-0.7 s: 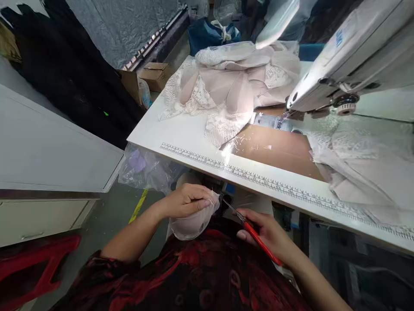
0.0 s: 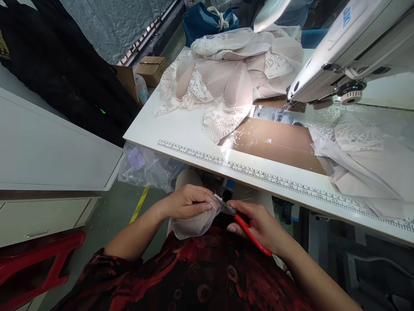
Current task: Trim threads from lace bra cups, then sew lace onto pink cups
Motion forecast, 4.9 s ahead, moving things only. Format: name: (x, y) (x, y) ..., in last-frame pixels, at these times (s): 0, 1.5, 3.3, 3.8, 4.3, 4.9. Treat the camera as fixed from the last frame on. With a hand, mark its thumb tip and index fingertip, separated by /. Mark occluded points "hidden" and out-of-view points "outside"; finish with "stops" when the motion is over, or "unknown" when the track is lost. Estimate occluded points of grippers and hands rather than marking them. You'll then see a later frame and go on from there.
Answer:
red-handled scissors: (243, 225) (289, 237) hidden hidden (258, 217) (249, 215)
pink lace bra cup: (193, 219) outside (391, 159) stops
pink lace bra cup: (228, 111) (228, 111) (233, 108) (231, 104) (220, 128) (196, 207)
pink lace bra cup: hidden hidden hidden hidden (256, 69) (252, 145)
left hand: (213, 207)/(221, 212) outside (243, 80)/(238, 72) (246, 80)/(241, 76) (236, 101)/(219, 112) (211, 178)/(211, 185)
right hand: (227, 225)/(227, 217) (282, 248)/(271, 228) unknown

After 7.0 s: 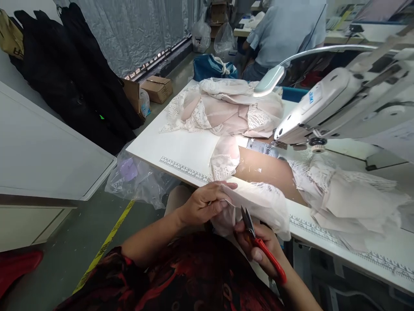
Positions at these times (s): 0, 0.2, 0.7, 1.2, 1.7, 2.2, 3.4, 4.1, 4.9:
red-handled scissors: (260, 244) (286, 272) (250, 252) (244, 248) (251, 244) (267, 259) (266, 256) (252, 251) (266, 253)
pink lace bra cup: (223, 218) (215, 219) (191, 243) (193, 243) (196, 242) (226, 242) (342, 202) (345, 198) (345, 198)
pink lace bra cup: (260, 205) (234, 211) (197, 241) (198, 242) (202, 242) (243, 246) (345, 203) (345, 198) (345, 198)
pink lace bra cup: (225, 158) (225, 158) (225, 158) (225, 158) (225, 158) (225, 158) (225, 158) (216, 165) (203, 212)
left hand: (226, 204)/(234, 208) (212, 197)/(219, 199) (216, 230)/(225, 234) (219, 230)/(228, 232) (222, 228)/(230, 226) (304, 282)/(296, 281) (382, 245)/(397, 218) (235, 153)/(233, 148) (234, 186)/(230, 191)
right hand: (255, 254)/(234, 233) (283, 291)/(249, 255) (235, 255)/(228, 235) (229, 249)/(226, 234) (235, 244)/(234, 239) (259, 258)/(250, 256) (259, 278)/(242, 252) (242, 274)/(232, 247) (253, 254)/(241, 232)

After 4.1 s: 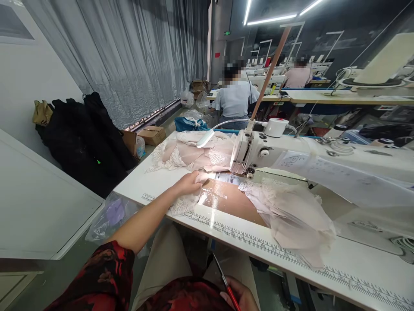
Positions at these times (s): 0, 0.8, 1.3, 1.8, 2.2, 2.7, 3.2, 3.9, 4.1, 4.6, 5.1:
red-handled scissors: (228, 289) (233, 282) (207, 272) (199, 271) (198, 266) (209, 267) (217, 278) (207, 274) (209, 276) (226, 280) (235, 285)
pink lace bra cup: (189, 197) (172, 240) (164, 263) (166, 266) (169, 263) (165, 226) (164, 263) (168, 268) (169, 268) (171, 279) (370, 234)
pink lace bra cup: hidden (204, 192) (199, 203) (197, 204) (197, 204) (199, 204) (166, 256) (168, 263) (169, 264) (178, 270) (347, 231)
left hand: (202, 185)/(201, 181) (195, 212)/(196, 218) (176, 238)/(178, 243) (175, 240)/(179, 244) (176, 240)/(181, 244) (179, 233)/(184, 234) (176, 240)/(181, 246) (179, 251)/(186, 255) (179, 252)/(187, 256) (175, 294)/(195, 274) (348, 254)/outside
right hand: outside/(210, 288) (219, 283)/(214, 264) (193, 275)/(192, 263) (186, 274)/(185, 254) (186, 269)/(189, 261) (196, 267)/(196, 255) (201, 279)/(200, 263) (192, 276)/(194, 267) (195, 276)/(199, 272) (211, 280)/(215, 282) unknown

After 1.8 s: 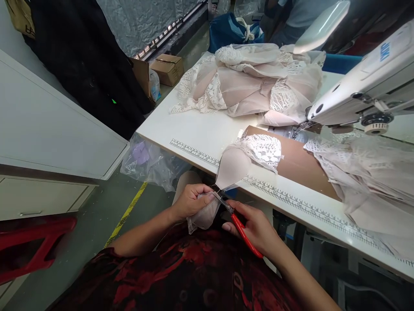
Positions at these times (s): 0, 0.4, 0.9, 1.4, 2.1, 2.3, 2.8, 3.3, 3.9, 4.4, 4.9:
red-handled scissors: (239, 225) (238, 221) (253, 226) (266, 239) (252, 233) (253, 233) (268, 237) (275, 241) (283, 246) (287, 245) (283, 243)
pink lace bra cup: (204, 215) (206, 212) (200, 178) (208, 218) (210, 220) (211, 221) (212, 229) hidden outside outside hidden
pink lace bra cup: (246, 160) (246, 160) (248, 160) (214, 215) (214, 220) (215, 221) (230, 232) hidden outside outside outside
left hand: (215, 195)/(216, 198) (216, 195)/(218, 198) (218, 188)/(223, 189) (224, 200)/(229, 206) (225, 210)/(232, 214) (225, 210)/(232, 215) (224, 250)/(237, 228) unknown
right hand: (224, 225)/(221, 207) (225, 221)/(225, 213) (238, 223)/(234, 210) (247, 236)/(242, 220) (236, 232)/(235, 222) (237, 230)/(239, 225) (253, 235)/(252, 234) unknown

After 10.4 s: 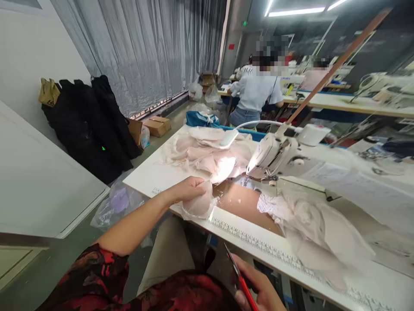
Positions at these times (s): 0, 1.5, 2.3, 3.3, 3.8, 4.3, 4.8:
red-handled scissors: (242, 281) (214, 269) (253, 303) (227, 288) (223, 286) (247, 284) (257, 306)
pink lace bra cup: (199, 202) (180, 259) (191, 261) (177, 270) (177, 272) (201, 270) outside
pink lace bra cup: (222, 168) (217, 219) (195, 257) (179, 268) (178, 270) (203, 270) outside
left hand: (208, 190)/(205, 194) (194, 237)/(197, 245) (205, 247)/(211, 251) (197, 255)/(205, 259) (195, 260)/(205, 265) (204, 283)/(212, 265) outside
right hand: (239, 288)/(231, 255) (204, 271)/(203, 262) (236, 303)/(230, 273) (214, 291)/(210, 274) (211, 288)/(210, 276) (234, 283)/(232, 277) outside/(245, 305)

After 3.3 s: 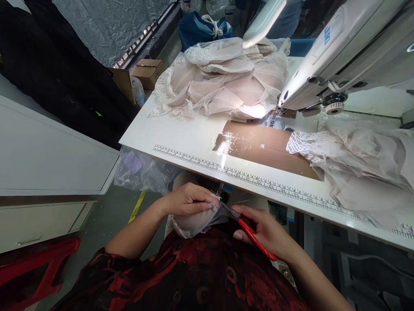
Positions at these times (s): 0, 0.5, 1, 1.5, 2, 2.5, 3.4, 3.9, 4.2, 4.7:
red-handled scissors: (247, 231) (243, 230) (269, 225) (277, 239) (281, 242) (278, 238) hidden hidden hidden (267, 226)
pink lace bra cup: (193, 220) (193, 222) (218, 217) hidden outside outside (391, 168) stops
pink lace bra cup: (194, 219) (194, 222) (220, 218) hidden outside outside (391, 168) stops
pink lace bra cup: hidden hidden hidden hidden hidden hidden (318, 91) (264, 101) (248, 129) (207, 196)
left hand: (212, 207)/(222, 210) (212, 212)/(223, 215) (223, 231)/(230, 212) unknown
right hand: (233, 233)/(228, 219) (230, 232)/(228, 221) (255, 227)/(252, 220) (265, 246)/(264, 238) (270, 254)/(273, 242) (268, 250)/(267, 236) unknown

